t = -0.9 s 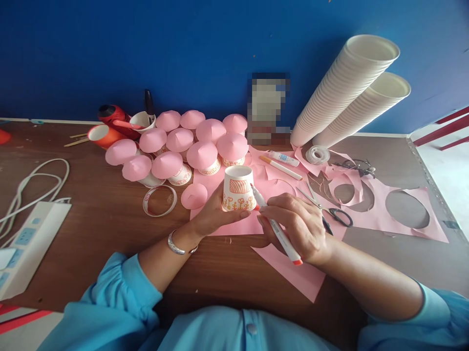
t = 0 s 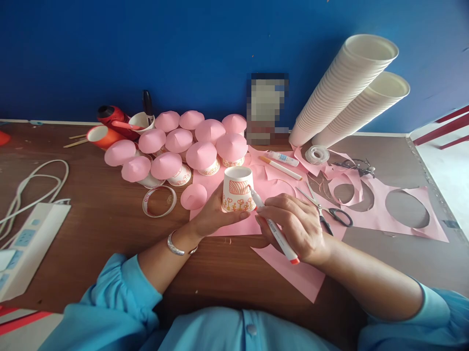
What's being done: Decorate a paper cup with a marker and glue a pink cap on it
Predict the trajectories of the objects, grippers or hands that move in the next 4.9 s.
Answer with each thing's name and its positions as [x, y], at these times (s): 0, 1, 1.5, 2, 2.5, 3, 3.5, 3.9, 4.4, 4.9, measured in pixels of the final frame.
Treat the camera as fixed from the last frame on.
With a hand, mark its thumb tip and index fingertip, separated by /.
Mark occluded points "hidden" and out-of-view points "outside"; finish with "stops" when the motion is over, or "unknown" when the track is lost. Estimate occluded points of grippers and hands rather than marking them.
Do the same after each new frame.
white paper cup with orange drawings: [239, 190] [237, 188] [239, 190] [239, 190] [239, 190] [239, 191] [231, 184] [235, 186] [237, 185] [240, 186]
white marker with orange-red end: [274, 226] [274, 230] [274, 224] [274, 225] [276, 224] [276, 226] [282, 230] [278, 229] [267, 235] [273, 220]
left hand: [251, 214]/[248, 193] [250, 212]/[247, 192] [254, 213]/[257, 196] [252, 214]/[251, 192] [253, 213]/[255, 194] [252, 215]/[255, 197] [237, 205]/[245, 184] [249, 211]/[247, 186] [256, 207]/[243, 185] [258, 208]/[245, 183]
right hand: [263, 214]/[258, 216] [261, 216]/[258, 218] [264, 212]/[259, 213] [263, 213]/[258, 213] [265, 213]/[260, 212] [264, 214]/[260, 215] [266, 221]/[265, 215] [264, 229]/[260, 214] [252, 219]/[248, 222] [258, 206]/[254, 206]

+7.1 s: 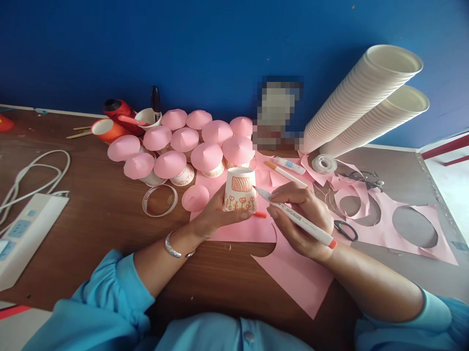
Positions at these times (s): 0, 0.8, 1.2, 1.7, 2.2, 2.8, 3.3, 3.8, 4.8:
white paper cup with orange drawings: [240, 190] [243, 192] [245, 193] [245, 193] [246, 194] stops
white marker with orange-red end: [295, 216] [284, 232] [278, 243] [276, 236] [275, 235] [276, 238] [281, 243] [281, 242] [277, 237]
left hand: [251, 214]/[252, 195] [260, 216]/[252, 192] [261, 218]/[248, 194] [262, 219]/[249, 194] [261, 220]/[249, 196] [263, 219]/[249, 195] [263, 221]/[250, 192] stops
right hand: [270, 207]/[273, 205] [265, 216]/[262, 212] [259, 224]/[256, 222] [259, 219]/[256, 216] [258, 218]/[254, 216] [259, 219]/[255, 217] [263, 221]/[257, 225] [263, 220]/[258, 224] [261, 217]/[256, 221]

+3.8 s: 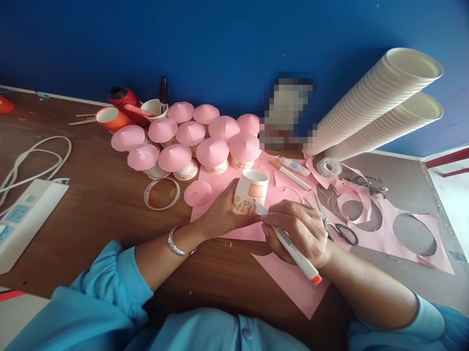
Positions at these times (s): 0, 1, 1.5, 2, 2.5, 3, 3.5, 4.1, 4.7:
white marker with orange-red end: [287, 242] [282, 236] [283, 239] [288, 242] [301, 223] [301, 222] [295, 222] [297, 221] [300, 216]
left hand: [266, 219]/[254, 191] [268, 222]/[255, 192] [269, 221]/[255, 192] [263, 214]/[253, 190] [250, 207]/[256, 195] [252, 210]/[256, 192] [257, 216]/[259, 192] [257, 210]/[258, 191] [255, 211]/[262, 195]
right hand: [268, 219]/[264, 222] [266, 216]/[262, 219] [267, 217]/[262, 219] [269, 220]/[265, 221] [278, 208]/[278, 207] [279, 210]/[279, 207] [275, 212]/[273, 206] [274, 212]/[274, 205] [277, 207]/[277, 203]

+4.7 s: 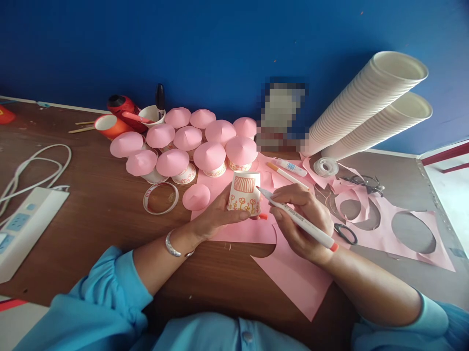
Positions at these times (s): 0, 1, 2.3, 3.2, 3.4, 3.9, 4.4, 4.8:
white paper cup with orange drawings: [244, 193] [246, 195] [246, 195] [246, 195] [247, 195] [252, 198] stops
white marker with orange-red end: [296, 217] [299, 224] [299, 223] [297, 226] [295, 228] [284, 246] stops
left hand: [252, 213]/[259, 197] [255, 217]/[260, 194] [255, 216]/[259, 192] [256, 218]/[259, 189] [257, 219]/[259, 191] [267, 228]/[257, 192] stops
right hand: [273, 209]/[273, 205] [273, 212]/[272, 210] [274, 212]/[270, 212] [272, 215]/[269, 213] [271, 216]/[268, 214] [264, 225]/[260, 226] [263, 224]/[259, 227] [265, 222]/[261, 223]

